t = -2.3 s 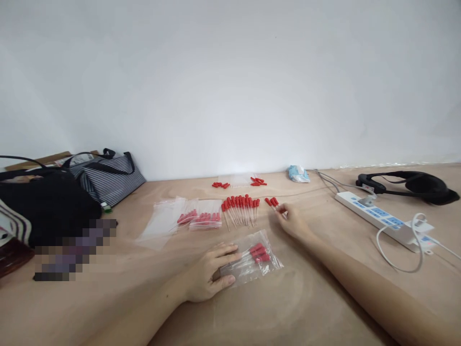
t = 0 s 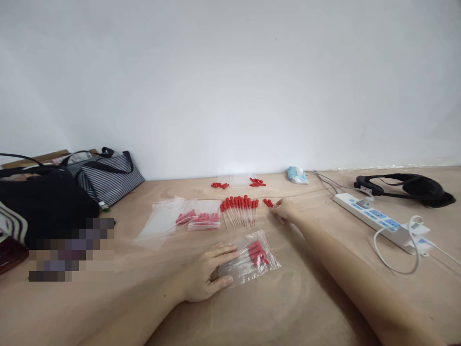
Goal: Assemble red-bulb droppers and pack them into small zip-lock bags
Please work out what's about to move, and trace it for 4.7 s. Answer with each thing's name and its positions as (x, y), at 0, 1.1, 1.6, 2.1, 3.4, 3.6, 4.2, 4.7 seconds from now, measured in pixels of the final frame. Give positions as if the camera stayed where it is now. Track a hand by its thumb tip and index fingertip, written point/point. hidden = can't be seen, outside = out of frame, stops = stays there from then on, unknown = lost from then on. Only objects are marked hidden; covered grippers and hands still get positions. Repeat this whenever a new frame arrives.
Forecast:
clear zip-lock bag: (247, 259) (245, 258) (245, 257) (246, 259) (198, 198) (196, 198) (201, 208) (201, 208)
clear zip-lock bag: hidden hidden hidden hidden hidden (160, 219) (154, 222) (149, 224)
red-bulb dropper: (274, 208) (267, 229) (261, 234) hidden hidden hidden hidden hidden
left hand: (229, 280)/(240, 254) (229, 278)/(237, 246) (228, 279)/(237, 245) (229, 278)/(237, 248) (204, 202)/(202, 193) (201, 200)/(200, 195) unknown
right hand: (270, 209)/(273, 205) (272, 223)/(272, 224) (265, 227)/(267, 229) unknown

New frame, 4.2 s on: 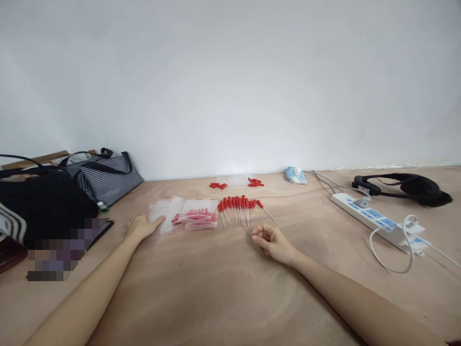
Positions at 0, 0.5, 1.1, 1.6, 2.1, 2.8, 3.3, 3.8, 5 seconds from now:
clear zip-lock bag: (151, 223) (146, 225) (150, 218) (251, 272) (246, 252) (246, 250) (248, 250) (249, 253) (246, 250)
red-bulb dropper: (265, 210) (265, 210) (264, 207) (277, 231) (282, 226) (257, 240) (250, 248) (249, 253) hidden
red-bulb dropper: hidden hidden hidden (253, 210) (253, 210) (253, 210) (253, 210) (253, 210) (256, 241)
right hand: (250, 238)/(255, 237) (260, 226)/(261, 228) (265, 207)/(263, 203) (276, 225)/(278, 215) (283, 220)/(290, 212) (265, 235)/(268, 234) (262, 246)/(263, 243) (259, 206)/(260, 207) (263, 239)/(266, 239)

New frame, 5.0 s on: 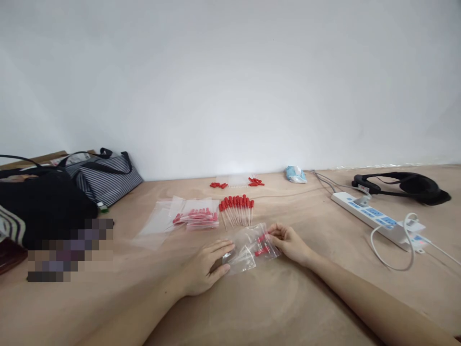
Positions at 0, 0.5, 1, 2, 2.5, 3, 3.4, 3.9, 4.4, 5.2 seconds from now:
red-bulb dropper: (251, 210) (251, 210) (258, 206) (262, 236) hidden hidden hidden hidden hidden hidden
red-bulb dropper: hidden hidden hidden (252, 211) (252, 211) (256, 212) (284, 222) (257, 236) hidden hidden
red-bulb dropper: hidden hidden hidden hidden hidden (253, 211) (253, 211) (253, 211) (253, 211) (286, 223)
right hand: (265, 238)/(268, 238) (256, 204)/(255, 206) (263, 194)/(264, 199) (274, 224)/(274, 225) (264, 218)/(266, 224) (260, 199)/(260, 203) (295, 209)/(297, 212) (268, 230)/(269, 228) (264, 220)/(267, 225) (294, 209)/(295, 209)

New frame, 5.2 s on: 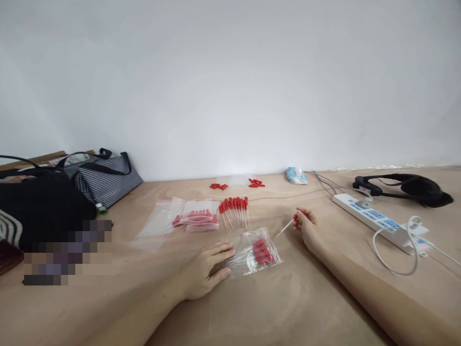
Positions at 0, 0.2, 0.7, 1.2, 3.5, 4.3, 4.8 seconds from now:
clear zip-lock bag: (251, 253) (251, 254) (249, 253) (248, 249) (170, 220) stops
clear zip-lock bag: hidden hidden hidden hidden (155, 219) (164, 222) (193, 244)
red-bulb dropper: (288, 226) (281, 227) (256, 243) hidden hidden hidden hidden
left hand: (228, 271)/(237, 253) (228, 271)/(237, 252) (228, 271)/(236, 245) (228, 270)/(237, 248) (159, 220)/(144, 217) (163, 213)/(156, 218) (195, 227)/(188, 234)
right hand: (295, 211)/(296, 211) (290, 214)/(293, 215) (260, 235)/(262, 237) (263, 231)/(255, 241) (257, 242)/(257, 235) (257, 243)/(256, 236) (248, 217)/(251, 215)

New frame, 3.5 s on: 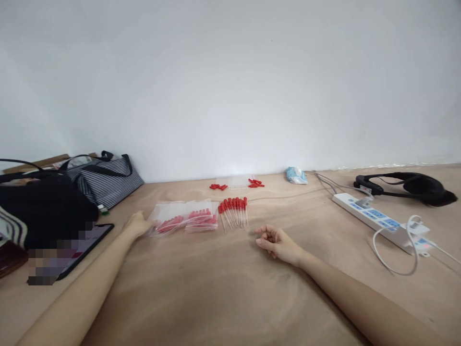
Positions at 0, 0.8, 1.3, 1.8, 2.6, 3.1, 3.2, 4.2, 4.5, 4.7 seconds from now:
clear zip-lock bag: (156, 219) (163, 222) (191, 243) (229, 264) (238, 262) stops
red-bulb dropper: hidden hidden hidden (249, 206) (269, 228) (270, 227) (269, 227) (249, 255) (247, 256) (246, 260)
left hand: (159, 220)/(145, 218) (163, 214)/(156, 219) (193, 227)/(187, 234) (233, 289)/(241, 263) (242, 283)/(249, 260) (240, 283)/(249, 261) (240, 283)/(252, 264) (236, 275)/(243, 250) (238, 279)/(245, 252) (239, 283)/(244, 252)
right hand: (255, 242)/(255, 235) (255, 243)/(254, 236) (247, 217)/(250, 215) (246, 210)/(250, 203) (269, 221)/(274, 212) (271, 220)/(278, 215) (269, 221)/(277, 216) (257, 253)/(260, 244) (255, 255)/(260, 253) (259, 251)/(263, 251)

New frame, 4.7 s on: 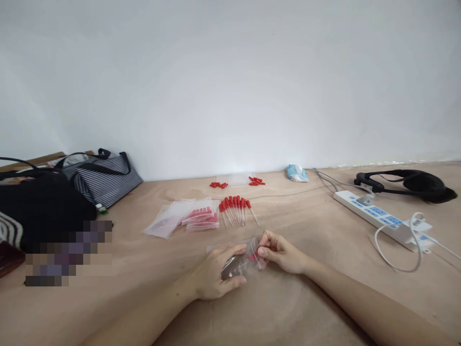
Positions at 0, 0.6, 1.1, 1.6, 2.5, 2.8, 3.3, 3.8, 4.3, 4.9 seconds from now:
red-bulb dropper: (252, 210) (252, 210) (252, 210) (252, 210) (282, 220) (276, 229) (258, 243) hidden hidden hidden
red-bulb dropper: hidden hidden hidden hidden hidden hidden (245, 210) (245, 210) (246, 208) (270, 208)
left hand: (242, 282)/(247, 250) (230, 282)/(238, 258) (230, 281)/(239, 257) (229, 275)/(239, 255) (228, 281)/(238, 256) stops
right hand: (262, 250)/(265, 249) (266, 256)/(264, 241) (259, 247)/(262, 247) (265, 244)/(267, 229) (279, 215)/(287, 202) (275, 221)/(282, 216) (265, 238)/(266, 229) (262, 237)/(261, 239) (243, 209)/(247, 204) (268, 206)/(272, 196)

